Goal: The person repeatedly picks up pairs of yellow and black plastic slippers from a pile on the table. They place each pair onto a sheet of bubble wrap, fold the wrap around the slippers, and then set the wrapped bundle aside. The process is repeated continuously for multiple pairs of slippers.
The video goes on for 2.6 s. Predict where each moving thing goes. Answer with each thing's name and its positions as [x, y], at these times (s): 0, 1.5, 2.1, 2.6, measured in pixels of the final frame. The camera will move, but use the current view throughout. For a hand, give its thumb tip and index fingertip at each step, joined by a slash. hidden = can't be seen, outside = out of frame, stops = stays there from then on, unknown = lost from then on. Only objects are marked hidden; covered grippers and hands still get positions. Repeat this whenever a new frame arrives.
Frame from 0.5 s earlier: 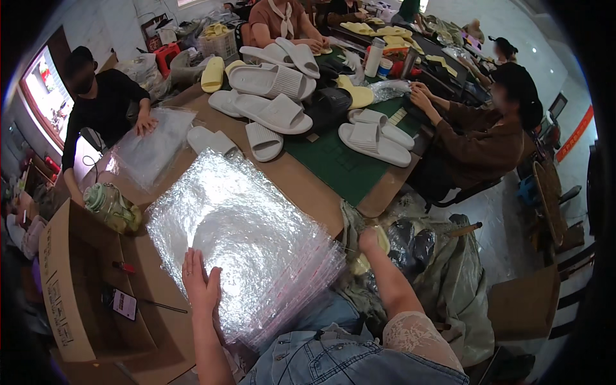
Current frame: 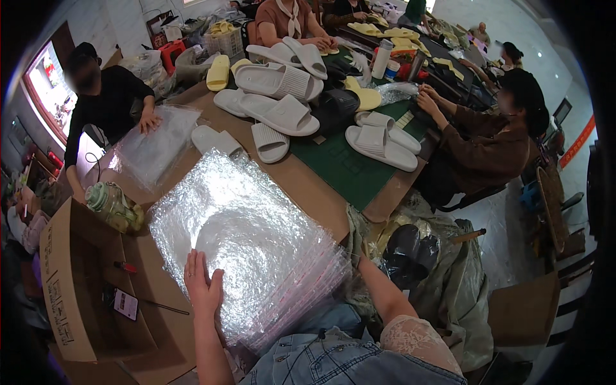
pair of white slippers: [384, 141] [367, 203] [341, 271] [316, 280]
right hand: [350, 250]/[350, 250] [373, 203]/[378, 202] [346, 274]/[340, 258] [327, 283]/[317, 269]

